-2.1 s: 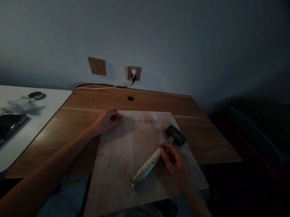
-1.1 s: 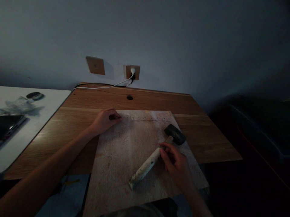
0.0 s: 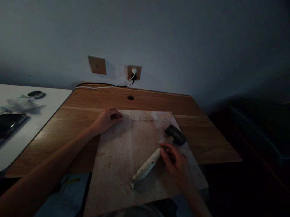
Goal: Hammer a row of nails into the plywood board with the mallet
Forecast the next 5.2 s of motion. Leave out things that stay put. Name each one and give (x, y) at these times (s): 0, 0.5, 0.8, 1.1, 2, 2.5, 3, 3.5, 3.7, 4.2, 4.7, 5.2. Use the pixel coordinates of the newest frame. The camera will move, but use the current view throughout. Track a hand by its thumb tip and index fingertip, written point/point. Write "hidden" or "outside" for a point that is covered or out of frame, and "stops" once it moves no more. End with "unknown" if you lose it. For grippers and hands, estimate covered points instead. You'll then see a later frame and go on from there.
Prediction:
left hand: (122, 118)/(121, 118) (121, 118)/(121, 119) (120, 117)/(120, 120) (121, 118)/(119, 119) (121, 117)/(117, 118) (120, 117)/(118, 118) (120, 117)/(118, 119) (121, 117)/(118, 119) (122, 117)/(118, 119) (123, 117)/(120, 117) (129, 117)/(125, 118) (127, 118)/(125, 119)
right hand: (161, 149)/(159, 146) (173, 135)/(170, 130) (168, 118)/(171, 121) (163, 118)/(168, 121) (157, 117)/(160, 118) (160, 117)/(157, 118) (158, 118)/(156, 116) (158, 118)/(158, 119) (158, 118)/(159, 119) (154, 119)/(154, 116) (152, 118)/(152, 118) (152, 118)/(152, 119)

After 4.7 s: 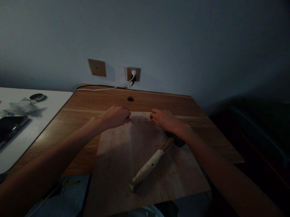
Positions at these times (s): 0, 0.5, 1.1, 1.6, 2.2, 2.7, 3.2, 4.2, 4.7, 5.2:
left hand: (129, 119)/(125, 120) (127, 119)/(125, 120) (136, 120)/(131, 119) (131, 118)/(131, 120) (133, 119)/(128, 117) (122, 119)/(115, 121) (120, 119)/(118, 121) (120, 117)/(118, 118) (130, 120)/(127, 115) (130, 120)/(127, 118)
right hand: (152, 119)/(152, 120) (152, 119)/(152, 120) (147, 119)/(147, 121) (145, 118)/(146, 121) (139, 118)/(139, 120) (139, 118)/(138, 119) (140, 118)/(139, 119) (142, 116)/(141, 116) (149, 116)/(148, 115) (169, 156)/(154, 148)

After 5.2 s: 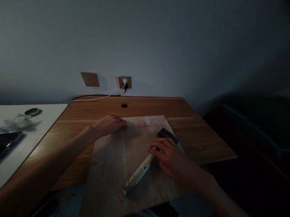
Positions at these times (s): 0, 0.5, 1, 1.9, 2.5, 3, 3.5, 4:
black-headed mallet with white handle: (151, 157) (150, 158) (150, 158) (153, 161) (153, 163) stops
plywood board with a row of nails: (134, 157) (134, 157) (134, 157) (137, 150) (137, 149) (134, 153) stops
left hand: (124, 127)/(121, 124) (122, 126)/(121, 127) (122, 126)/(120, 125) (122, 119)/(121, 118) (121, 117)/(121, 119) (125, 124)/(120, 122) (128, 123)/(125, 122) (127, 122)/(124, 122)
right hand: (162, 158)/(147, 152) (158, 160)/(146, 155) (155, 157)/(147, 154) (161, 157)/(151, 156) (161, 158)/(151, 158) (159, 159)/(150, 158) stops

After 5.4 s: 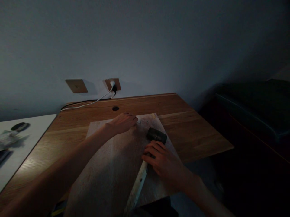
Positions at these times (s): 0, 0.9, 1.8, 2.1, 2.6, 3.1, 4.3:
left hand: (133, 123)/(133, 123) (139, 121)/(139, 123) (146, 121)/(147, 122) (146, 121)/(148, 124) (128, 120)/(124, 120) (122, 125)/(118, 127) (120, 125)/(119, 127)
right hand: (148, 160)/(140, 160) (146, 162)/(143, 160) (146, 161)/(143, 160) (147, 162)/(143, 160) (150, 151)/(140, 146) (138, 122)/(140, 120) (140, 123)/(141, 123)

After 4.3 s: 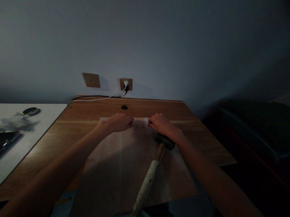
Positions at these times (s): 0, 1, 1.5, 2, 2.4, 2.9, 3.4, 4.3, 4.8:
plywood board with a row of nails: (133, 159) (133, 159) (133, 159) (133, 159) (133, 159) (133, 159) (133, 159) (173, 143) (182, 142)
left hand: (130, 124)/(129, 125) (131, 122)/(128, 123) (131, 123)/(129, 123) (130, 124)/(128, 124) (123, 124)/(124, 126) (123, 124)/(123, 126) (111, 139)/(112, 126) (157, 142)/(155, 130) (160, 134)/(159, 125)
right hand: (149, 125)/(150, 125) (148, 122)/(151, 123) (145, 122)/(143, 123) (143, 124)/(142, 123) (137, 123)/(137, 124) (137, 124)/(137, 123) (150, 147)/(146, 143) (215, 149)/(211, 147) (226, 150)/(225, 149)

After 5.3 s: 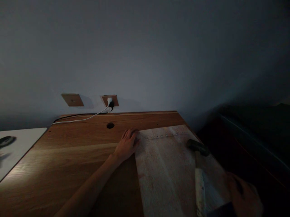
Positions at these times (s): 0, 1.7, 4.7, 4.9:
plywood board with a row of nails: (174, 169) (132, 172) hidden (115, 172)
left hand: (138, 141)/(139, 133) (97, 145)/(98, 144) unknown

